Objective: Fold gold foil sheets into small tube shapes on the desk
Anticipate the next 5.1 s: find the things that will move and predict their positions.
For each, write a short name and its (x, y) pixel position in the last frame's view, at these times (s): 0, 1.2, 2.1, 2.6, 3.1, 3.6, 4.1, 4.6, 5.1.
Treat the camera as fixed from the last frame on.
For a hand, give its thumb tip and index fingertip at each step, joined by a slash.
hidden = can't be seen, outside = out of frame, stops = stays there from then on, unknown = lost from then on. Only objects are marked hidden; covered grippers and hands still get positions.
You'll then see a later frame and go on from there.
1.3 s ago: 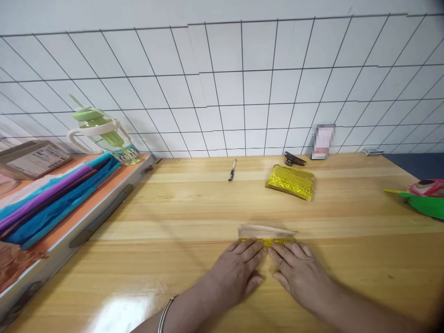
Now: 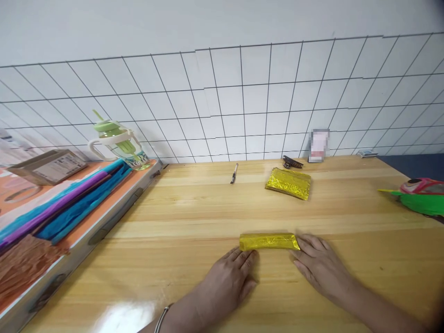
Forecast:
gold foil sheet with tan paper backing: (270, 242) (268, 237) (268, 246) (267, 236) (266, 244) (260, 252) (259, 246) (259, 260) (258, 260)
left hand: (256, 281)/(260, 255) (246, 256)/(262, 238) (250, 277)/(247, 271) (260, 272)/(254, 248) (264, 254)/(252, 238) (254, 260)/(261, 238) (249, 258)/(265, 246) (250, 249)/(250, 251) (248, 248)/(252, 246)
right hand: (298, 260)/(289, 252) (300, 248)/(292, 242) (301, 260)/(296, 256) (289, 233)/(285, 231) (282, 253)/(282, 259) (289, 234)/(284, 221) (286, 244)/(282, 214) (287, 256)/(281, 261) (285, 262)/(280, 268)

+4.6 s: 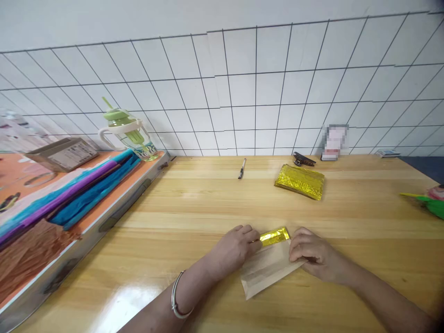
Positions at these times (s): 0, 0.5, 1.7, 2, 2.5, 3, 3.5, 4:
gold foil sheet with tan paper backing: (269, 262) (268, 262) (266, 253) (266, 251) stops
left hand: (259, 249)/(259, 251) (258, 248)/(261, 246) (244, 262)/(245, 275) (244, 259)/(244, 272) (244, 260)/(244, 268) (243, 260)/(243, 268) (244, 259)/(252, 246) (245, 259)/(253, 251)
right hand: (300, 260)/(294, 265) (298, 266)/(291, 272) (289, 257)/(291, 262) (285, 252)/(289, 257) (284, 250)/(289, 254) (286, 249)/(291, 254) (284, 249)/(277, 238) (284, 248)/(275, 242)

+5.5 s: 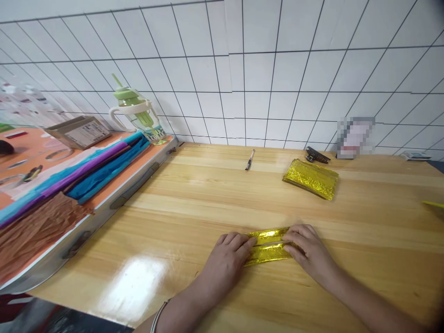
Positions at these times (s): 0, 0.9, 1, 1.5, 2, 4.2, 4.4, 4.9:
gold foil sheet with tan paper backing: (268, 246) (268, 246) (268, 247) (271, 247) (274, 248) (286, 252) (292, 245) (276, 248)
left hand: (248, 254)/(259, 241) (248, 258)/(258, 244) (248, 259)/(259, 244) (255, 260)/(265, 249) (268, 262)/(272, 241) (279, 298)/(278, 245) (283, 309)/(277, 243) unknown
right hand: (287, 246)/(282, 241) (289, 245)/(281, 241) (289, 245)/(280, 240) (290, 247)/(281, 242) (290, 249)/(282, 243) (244, 272)/(246, 236) (256, 265)/(259, 230) unknown

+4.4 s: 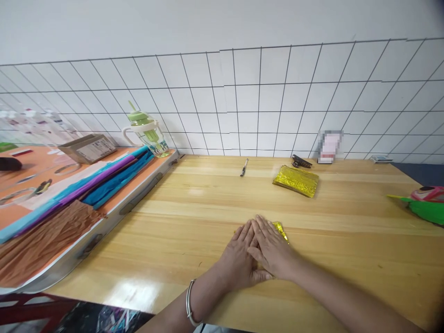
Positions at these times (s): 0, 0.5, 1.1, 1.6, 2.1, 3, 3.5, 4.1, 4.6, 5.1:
gold foil sheet with tan paper backing: (278, 230) (266, 234) (251, 238) (251, 238) (253, 239) (255, 244) (258, 246) (268, 238) (265, 252) (270, 245)

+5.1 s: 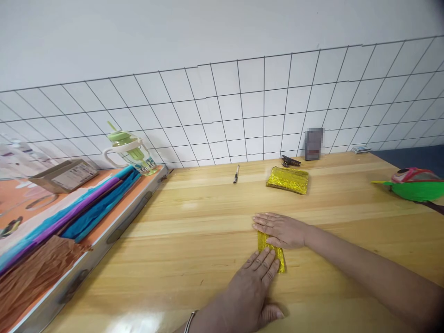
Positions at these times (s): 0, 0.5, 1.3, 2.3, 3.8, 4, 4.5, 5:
gold foil sheet with tan paper backing: (271, 248) (269, 241) (270, 245) (270, 243) (265, 239) stops
left hand: (286, 314)/(282, 263) (285, 315)/(284, 266) (269, 279)/(274, 248) (274, 270)/(271, 228) (272, 277)/(271, 230) (271, 280)/(270, 232) (256, 276)/(267, 253) (262, 268)/(269, 260)
right hand: (270, 243)/(255, 226) (274, 250)/(262, 229) (276, 258)/(265, 231) (278, 263)/(266, 231) (283, 261)/(270, 255) (284, 260)/(271, 255) (285, 258)/(274, 256) (285, 259)/(275, 256)

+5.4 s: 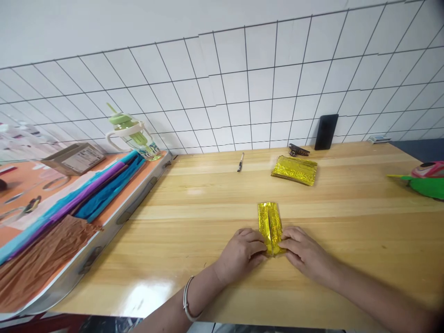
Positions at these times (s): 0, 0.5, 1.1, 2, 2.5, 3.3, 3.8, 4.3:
left hand: (267, 256)/(271, 253) (268, 254)/(271, 254) (270, 251)/(269, 249) (268, 245)/(267, 248) (269, 245)/(264, 249) (268, 246)/(262, 249) (268, 252)/(265, 250) (265, 246)/(263, 252)
right hand: (286, 251)/(276, 248) (283, 251)/(275, 251) (280, 246)/(277, 246) (282, 243)/(283, 246) (282, 243)/(284, 246) (286, 242)/(290, 245) (287, 245)/(283, 245) (283, 242)/(286, 246)

